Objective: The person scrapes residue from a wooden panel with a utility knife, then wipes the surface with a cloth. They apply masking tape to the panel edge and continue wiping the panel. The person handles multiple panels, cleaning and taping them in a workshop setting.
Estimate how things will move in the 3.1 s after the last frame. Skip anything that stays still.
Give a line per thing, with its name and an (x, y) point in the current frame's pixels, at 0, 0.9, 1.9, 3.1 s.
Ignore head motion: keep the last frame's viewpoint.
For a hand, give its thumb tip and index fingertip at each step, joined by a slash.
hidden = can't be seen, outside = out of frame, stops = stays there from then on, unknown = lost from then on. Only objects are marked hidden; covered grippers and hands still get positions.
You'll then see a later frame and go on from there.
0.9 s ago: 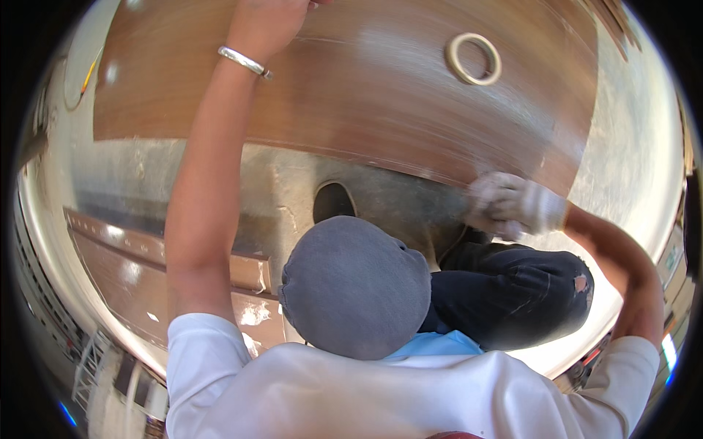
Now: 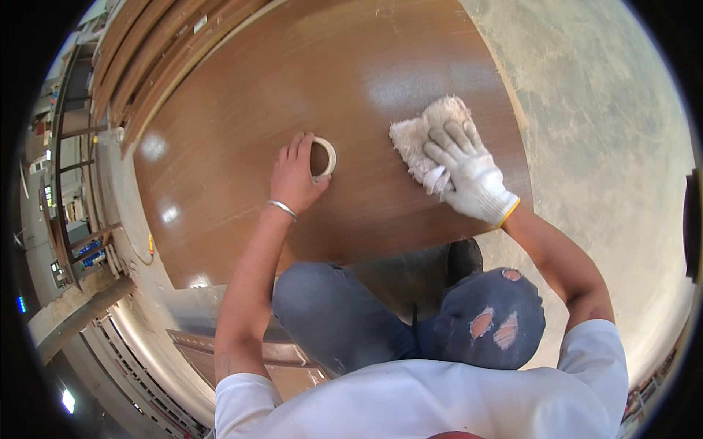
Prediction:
roll of masking tape: (319, 158) (453, 124) (490, 120) (468, 113)
white wiping cloth: (426, 143) (483, 170) stops
left hand: (326, 178)/(309, 130) (424, 107)/(428, 83) (469, 138)/(465, 105) (469, 134)/(460, 115)
right hand: (442, 189)/(425, 153) (459, 146)/(438, 140) (477, 175)/(475, 128) (455, 161)/(462, 118)

